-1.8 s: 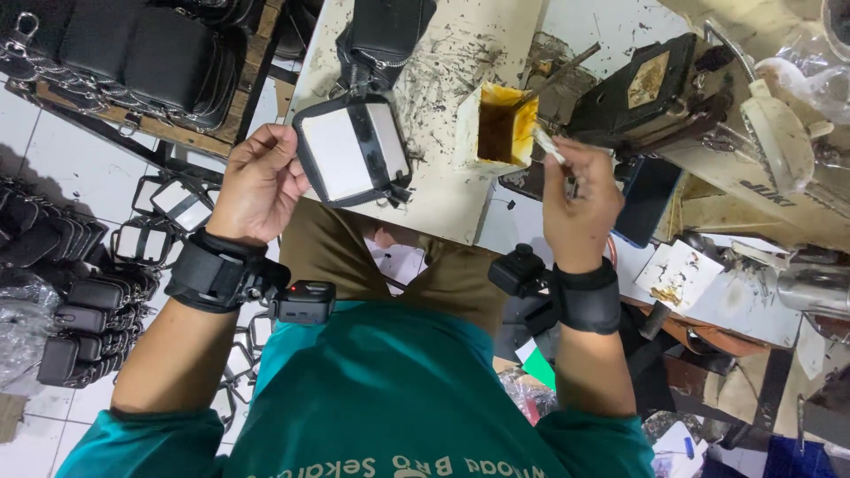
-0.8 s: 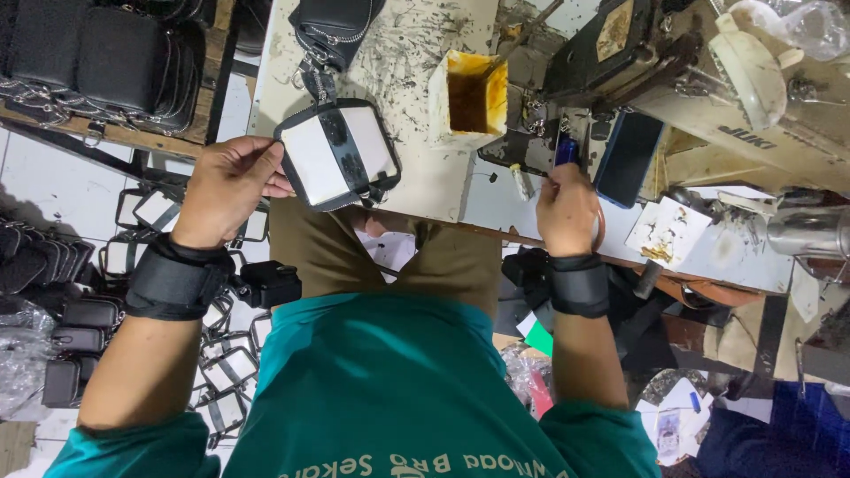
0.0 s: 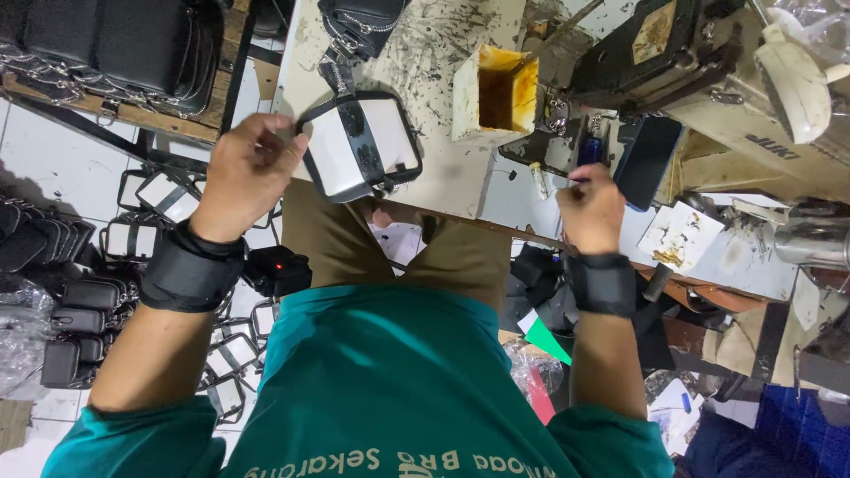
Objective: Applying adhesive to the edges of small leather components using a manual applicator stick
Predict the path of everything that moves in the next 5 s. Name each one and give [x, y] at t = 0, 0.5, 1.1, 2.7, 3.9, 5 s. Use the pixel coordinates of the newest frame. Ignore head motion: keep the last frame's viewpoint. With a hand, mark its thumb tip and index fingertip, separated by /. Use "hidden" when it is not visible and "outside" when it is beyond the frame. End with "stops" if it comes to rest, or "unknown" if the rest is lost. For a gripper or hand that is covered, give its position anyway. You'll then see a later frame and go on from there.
long red-handled screwdriver: hidden [587, 237] [707, 269] hidden hidden hidden
left hand: [301, 137]/[288, 126] [490, 231]/[528, 198] [618, 291]/[642, 275] [286, 184]/[285, 167] [272, 162]/[262, 144] [250, 165]/[239, 150]
right hand: [565, 194]/[568, 180] [598, 277]/[597, 264] [579, 277]/[576, 274] [779, 350]/[800, 346] unknown

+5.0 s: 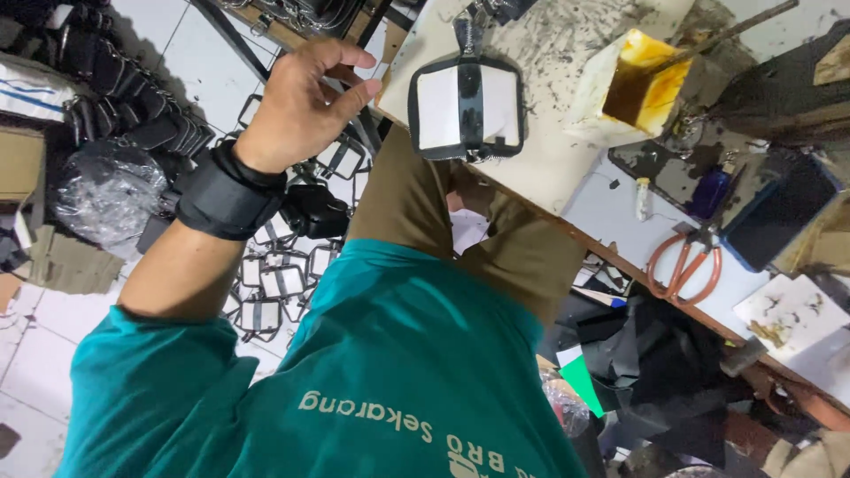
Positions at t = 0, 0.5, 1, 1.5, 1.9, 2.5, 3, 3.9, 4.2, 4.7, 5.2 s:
black zippered pouch piece with white panels: [466, 109] [466, 109] [466, 109] [466, 109] [466, 109] [466, 109] [466, 109] [466, 109] [493, 116] [505, 112] [538, 114]
long red-handled screwdriver: hidden hidden hidden hidden hidden [707, 286] [716, 185] hidden hidden [700, 196] [700, 196]
left hand: [377, 85]/[372, 67] [367, 73]/[364, 53] [364, 70]/[362, 49] [355, 92]/[357, 72] [354, 102]/[355, 87] [363, 103]/[363, 84] [388, 106]/[383, 86] [458, 142]/[435, 67] [461, 142]/[435, 83] [459, 138]/[445, 85] [469, 152]/[456, 116]

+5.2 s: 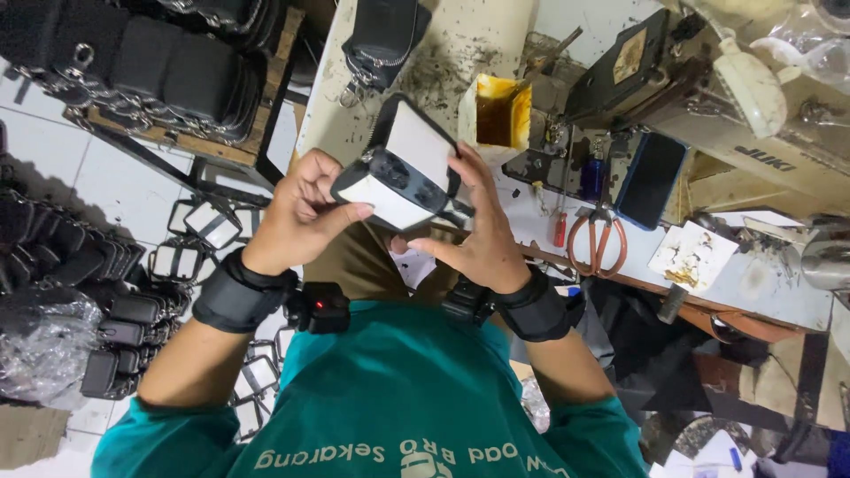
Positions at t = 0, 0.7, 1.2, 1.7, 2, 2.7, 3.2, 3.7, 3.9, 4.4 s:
black zippered pouch piece with white panels: [402, 169] [375, 164] [360, 146] [361, 145] [360, 150] [367, 147] [358, 144] [374, 130] [375, 130] [404, 139]
small white glue applicator stick: [541, 198] [551, 197] [557, 197] [545, 125] [513, 100] [516, 102] [552, 95] [559, 95] [547, 102] [462, 122]
left hand: [368, 210]/[347, 185] [296, 172]/[297, 165] [288, 171]/[287, 167] [301, 165]/[302, 162] [303, 170]/[303, 169] [312, 162]/[318, 164] [354, 148]/[348, 148] [388, 133]/[387, 140] [389, 133]/[388, 141] [379, 152]/[387, 144]
right hand: [413, 242]/[452, 156] [501, 213]/[511, 183] [558, 211]/[561, 211] [546, 128]/[547, 112] [515, 101]/[515, 88] [518, 99]/[520, 84] [575, 86]/[583, 67] [586, 87]/[591, 79] [572, 95]/[578, 87] [487, 120]/[489, 108]

